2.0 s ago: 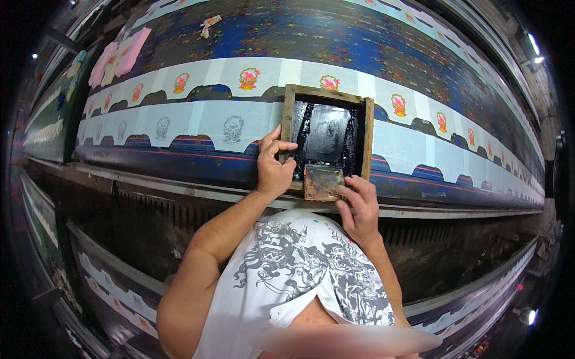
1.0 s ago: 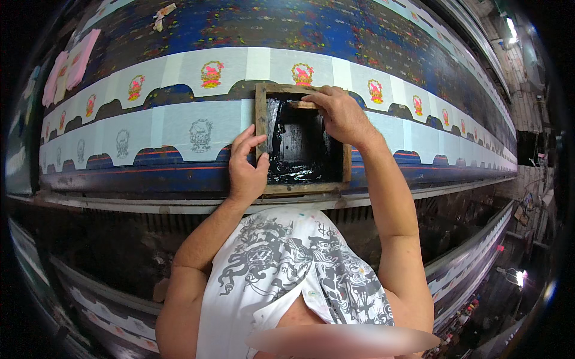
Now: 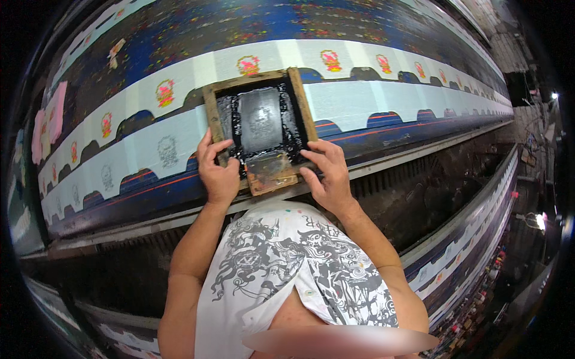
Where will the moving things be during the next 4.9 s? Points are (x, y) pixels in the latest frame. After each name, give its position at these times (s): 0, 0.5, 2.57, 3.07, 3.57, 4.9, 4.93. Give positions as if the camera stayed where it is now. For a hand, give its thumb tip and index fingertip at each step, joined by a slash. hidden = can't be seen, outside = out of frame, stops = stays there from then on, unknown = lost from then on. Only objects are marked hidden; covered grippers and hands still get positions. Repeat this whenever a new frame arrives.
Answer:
wooden screen printing frame: (261, 126) (323, 111) (341, 113) (341, 113) (341, 113) (394, 106) (394, 106)
small wooden squeegee: (270, 173) (330, 154) (341, 153) (348, 150) (349, 148) (398, 140) (398, 140)
left hand: (230, 159)/(229, 143) (291, 137)/(296, 125) unknown
right hand: (303, 170)/(305, 153) (362, 152)/(366, 138) (348, 164)/(342, 152) (360, 160)/(360, 147) (363, 158)/(365, 147) (416, 141)/(416, 131) (416, 141)/(417, 131)

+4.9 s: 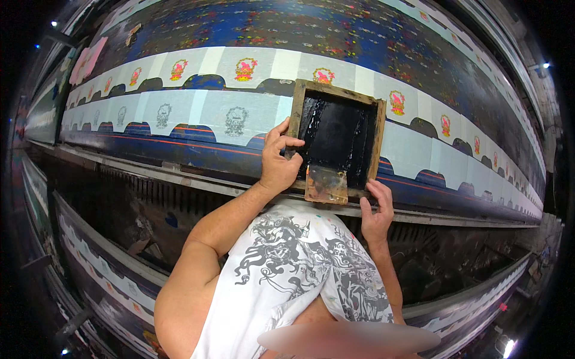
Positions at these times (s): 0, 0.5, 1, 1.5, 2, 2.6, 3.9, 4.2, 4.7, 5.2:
wooden screen printing frame: (335, 138) (336, 138) (336, 138) (333, 138) (333, 136) (400, 152) (408, 154) (406, 157) (406, 154) (429, 157)
small wooden squeegee: (326, 185) (328, 179) (339, 131) (333, 146) (323, 178) (389, 191) (415, 126) (409, 152) (401, 191) (418, 195)
left hand: (295, 154)/(301, 143) (299, 151)/(303, 140) (298, 144)/(301, 134) (297, 143)/(300, 136) (293, 148)/(299, 132) (361, 161)/(369, 149) (374, 157)/(378, 142) (373, 159)/(379, 146) (374, 164)/(380, 148) (396, 169)/(406, 158)
right hand: (361, 198)/(367, 185) (337, 194)/(331, 178) (352, 136)/(341, 127) (343, 154)/(332, 141) (333, 195)/(337, 177) (413, 200)/(421, 188) (424, 133)/(416, 124) (419, 159)/(411, 148) (402, 207)/(404, 193) (437, 203)/(443, 193)

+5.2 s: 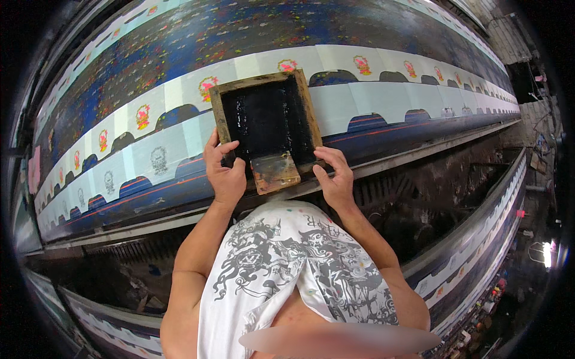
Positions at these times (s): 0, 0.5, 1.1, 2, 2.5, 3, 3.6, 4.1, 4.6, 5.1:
wooden screen printing frame: (265, 126) (325, 117) (326, 116) (325, 118) (329, 112) (383, 108) (388, 107) stops
small wooden squeegee: (275, 172) (332, 156) (339, 149) (331, 140) (337, 155) (391, 142) (401, 139) (387, 84) (397, 122) (397, 139)
left hand: (236, 159)/(236, 144) (294, 143)/(295, 128) (298, 142)/(298, 127) (298, 139)/(290, 122) (296, 142)/(297, 125) (359, 129)/(363, 114) (368, 129)/(370, 115) (369, 123)/(368, 111) (370, 123)/(368, 108) (364, 126)/(366, 110)
right hand: (315, 168)/(316, 153) (365, 153)/(367, 141) (350, 150)/(338, 143) (341, 144)/(330, 136) (367, 151)/(369, 137) (412, 140)/(414, 130) (406, 146)/(400, 136) (398, 87)/(387, 80) (404, 126)/(395, 118) (411, 142)/(413, 128)

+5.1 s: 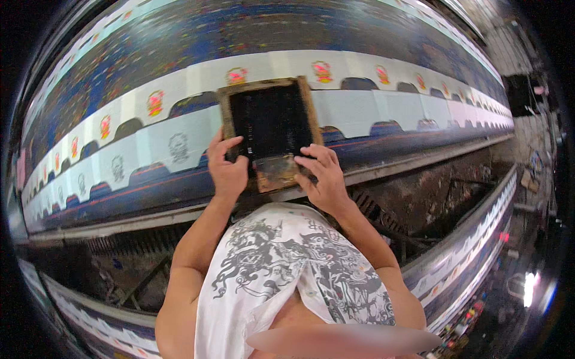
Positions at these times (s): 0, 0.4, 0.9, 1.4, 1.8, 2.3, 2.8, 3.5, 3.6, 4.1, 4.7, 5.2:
wooden screen printing frame: (270, 129) (317, 119) (354, 117) (352, 119) (354, 119) (354, 121) (358, 117) (412, 114) (409, 114) stops
small wooden squeegee: (278, 173) (324, 163) (364, 156) (365, 150) (352, 86) (360, 134) (362, 156) (415, 147) (421, 146) (419, 135) (409, 104) (414, 144)
left hand: (240, 157)/(239, 138) (283, 146)/(288, 132) (323, 141)/(329, 126) (324, 138)/(324, 125) (320, 135)/(318, 118) (325, 137)/(323, 120) (324, 143)/(329, 125) (387, 133)/(394, 121) (389, 133)/(394, 121) (388, 131)/(390, 119) stops
right hand: (299, 178)/(300, 160) (353, 162)/(358, 148) (376, 166)/(378, 154) (377, 150)/(363, 145) (362, 91)/(347, 84) (371, 138)/(359, 129) (381, 160)/(383, 145) (429, 148)/(432, 138) (428, 154)/(431, 143) (429, 136)/(421, 130) (416, 108)/(408, 101) (418, 153)/(413, 143)

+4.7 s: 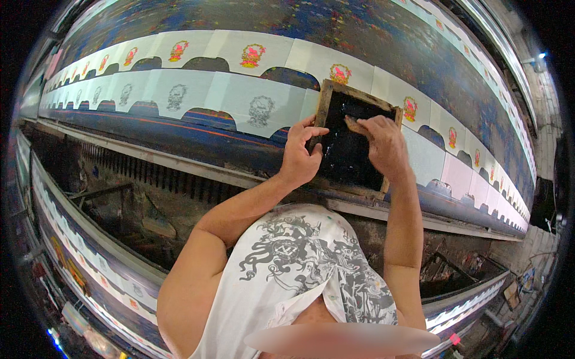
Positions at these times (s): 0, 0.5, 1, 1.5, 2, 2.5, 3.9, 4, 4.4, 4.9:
wooden screen printing frame: (356, 142) (353, 139) (380, 146) (422, 165) (415, 165) (418, 165) (422, 166) (423, 166) (453, 178) (459, 184)
small wooden squeegee: (361, 127) (341, 179) (367, 188) (410, 199) (410, 199) (428, 157) (411, 200) (410, 200) (441, 210) (456, 215)
left hand: (317, 147)/(324, 131) (317, 148)/(323, 130) (340, 155)/(350, 145) (389, 172)/(399, 163) (386, 171)/(395, 161) (388, 169)/(394, 157) (386, 173)/(399, 156) (387, 173)/(399, 159) (426, 185)/(437, 178) (437, 193)/(447, 185)
right hand: (372, 136)/(361, 122) (344, 193)/(340, 176) (394, 195)/(403, 185) (428, 206)/(435, 198) (410, 210)/(411, 197) (433, 162)/(423, 156) (429, 207)/(439, 198) (429, 210)/(439, 200) (451, 219)/(459, 210) (458, 225)/(465, 218)

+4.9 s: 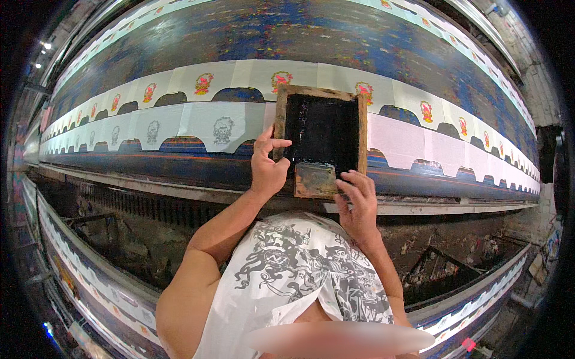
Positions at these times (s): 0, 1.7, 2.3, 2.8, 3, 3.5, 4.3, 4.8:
wooden screen printing frame: (321, 138) (321, 141) (395, 150) (397, 150) (398, 151) (399, 153) (395, 154) (429, 153)
small wooden squeegee: (315, 180) (316, 185) (392, 189) (399, 187) (403, 184) (404, 126) (399, 190) (425, 192)
left hand: (282, 159)/(288, 145) (280, 161)/(284, 144) (359, 164)/(366, 152) (367, 166)/(373, 153) (366, 167)/(372, 153) (367, 163)/(370, 147) (364, 168)/(369, 148) (397, 169)/(405, 156)
right hand: (335, 197)/(338, 182) (338, 198)/(341, 179) (415, 194)/(422, 182) (400, 199)/(397, 185) (412, 187)/(403, 178) (411, 130)/(402, 120) (405, 203)/(409, 185) (446, 197)/(450, 186)

